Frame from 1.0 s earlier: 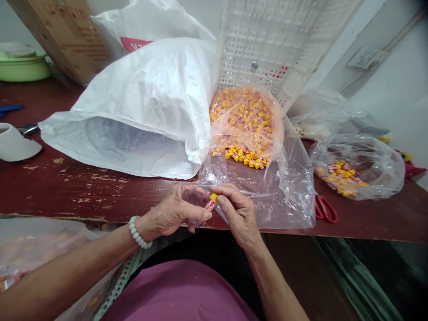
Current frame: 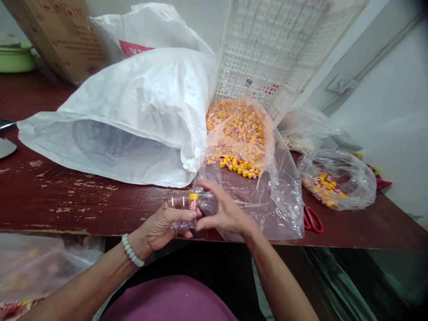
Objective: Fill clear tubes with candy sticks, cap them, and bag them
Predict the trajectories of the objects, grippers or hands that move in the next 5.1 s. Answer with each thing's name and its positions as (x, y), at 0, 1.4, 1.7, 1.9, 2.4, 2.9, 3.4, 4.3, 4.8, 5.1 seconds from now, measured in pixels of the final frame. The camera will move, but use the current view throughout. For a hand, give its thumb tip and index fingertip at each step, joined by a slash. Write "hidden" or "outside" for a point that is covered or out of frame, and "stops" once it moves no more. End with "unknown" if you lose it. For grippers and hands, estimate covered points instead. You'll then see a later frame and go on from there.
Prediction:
bunch of clear tubes: (185, 210) (202, 216) (195, 214) (200, 208) (197, 208) (201, 211) (198, 209) (190, 221) (33, 251) outside
left hand: (197, 215)/(198, 207) (212, 224)/(213, 215) (211, 224)/(209, 218) (210, 221)/(205, 214) (208, 218)/(205, 210) (211, 222)/(209, 217) (207, 224)/(208, 217) (203, 227)/(205, 219) (76, 255)/(68, 258) outside
right hand: (197, 218)/(200, 181) (219, 217)/(206, 198) (215, 221)/(197, 212) (230, 195)/(218, 185) (234, 175)/(234, 174) (220, 198)/(212, 190) (196, 226)/(201, 191) (184, 242)/(196, 201) (195, 227)/(204, 190) unknown

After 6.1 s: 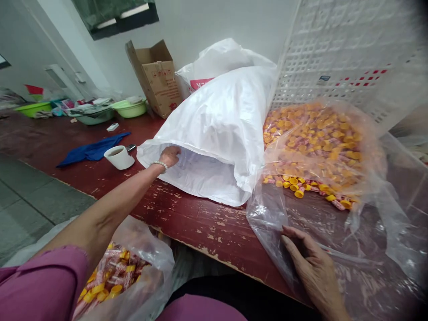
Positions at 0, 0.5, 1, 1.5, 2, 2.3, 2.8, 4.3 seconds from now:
left hand: (174, 158)/(181, 154) (177, 159)/(188, 157) (179, 166)/(184, 162) (176, 162)/(180, 154) (185, 169)/(178, 170) (175, 160)/(174, 161) (181, 171)/(178, 171) (189, 175)/(194, 164)

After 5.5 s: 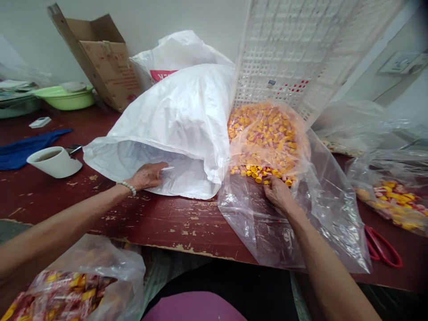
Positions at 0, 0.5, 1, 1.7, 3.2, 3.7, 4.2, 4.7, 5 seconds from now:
bunch of clear tubes: (165, 173) (204, 207) (219, 226) (211, 214) (222, 222) (222, 223) (219, 217) (227, 225) (229, 226)
yellow-capped candy stick: (267, 182) (236, 201) (228, 221) (218, 212) (229, 224) (229, 228) hidden hidden hidden
yellow-capped candy stick: hidden hidden hidden hidden hidden hidden (245, 221) (246, 229) (237, 230)
left hand: (162, 179)/(169, 168) (213, 228)/(218, 201) (230, 241)/(233, 222) (222, 221)/(213, 202) (235, 242)/(228, 228) (235, 242)/(229, 215) (227, 230)/(227, 211) (228, 238)/(235, 218) (230, 241)/(237, 223)
right hand: (268, 184)/(266, 180) (234, 201)/(240, 197) (217, 244)/(230, 213) (257, 177)/(263, 174) (254, 192)/(246, 181) (265, 177)/(264, 175) (258, 217)/(253, 216) (258, 228)/(248, 227) (262, 205)/(253, 194)

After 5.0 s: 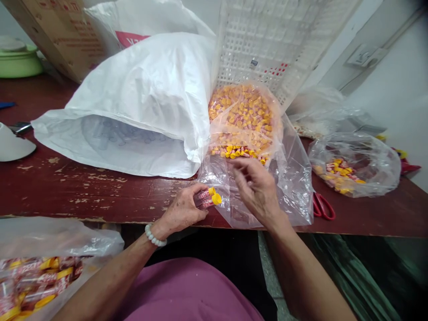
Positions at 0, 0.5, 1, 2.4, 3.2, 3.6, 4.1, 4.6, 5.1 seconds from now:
bunch of clear tubes: (205, 198) (199, 195) (199, 193) (197, 196) (198, 197) (199, 198) (201, 203) (199, 205) (202, 210)
left hand: (206, 210)/(213, 195) (208, 207)/(204, 187) (207, 204)/(203, 185) (209, 209)/(207, 197) (210, 213)/(208, 199) (211, 213)/(213, 197) (213, 217)/(213, 199) (211, 216)/(211, 202) (212, 200)/(212, 197)
right hand: (232, 174)/(224, 166) (241, 154)/(237, 149) (238, 154)/(234, 154) (198, 213)/(205, 181) (196, 217)/(200, 182) (199, 217)/(195, 197) (192, 227)/(207, 183) (196, 222)/(199, 187) (193, 222)/(201, 188)

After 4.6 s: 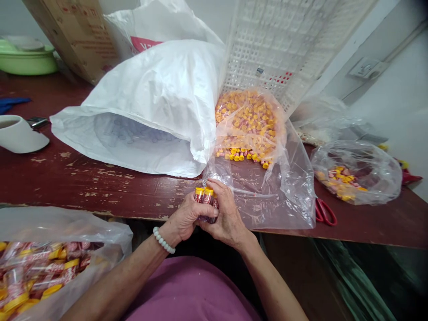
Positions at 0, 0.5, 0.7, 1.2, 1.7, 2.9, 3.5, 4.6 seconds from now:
bunch of clear tubes: (206, 202) (209, 207) (207, 208) (208, 210) (207, 211) (207, 202) (205, 202) outside
left hand: (218, 214)/(217, 200) (219, 198)/(218, 196) (214, 192)/(216, 195) (210, 194)/(214, 195) (208, 197)/(214, 195) (217, 218)/(214, 199) (215, 217)/(213, 199) outside
right hand: (202, 219)/(206, 185) (199, 219)/(209, 186) (199, 222)/(208, 186) (197, 224)/(210, 189) (197, 225)/(209, 189) (204, 221)/(212, 195) (201, 220)/(209, 192) (231, 195)/(236, 184)

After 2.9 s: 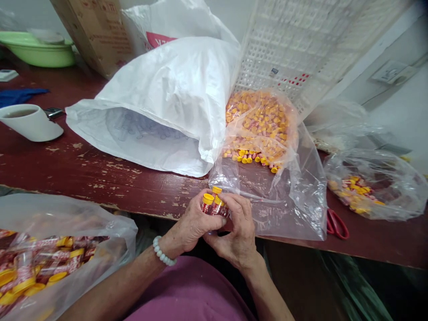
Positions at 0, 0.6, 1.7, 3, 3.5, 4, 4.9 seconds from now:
bunch of clear tubes: (214, 204) (213, 204) outside hidden hidden hidden hidden
left hand: (224, 222)/(222, 201) (222, 220)/(220, 201) (1, 223)/outside (161, 137)/(169, 132) unknown
right hand: (210, 224)/(221, 198) (207, 222)/(217, 194) (237, 198)/(243, 187) (235, 199)/(234, 195) (234, 201)/(233, 197) (234, 201)/(236, 196) (233, 205)/(233, 197)

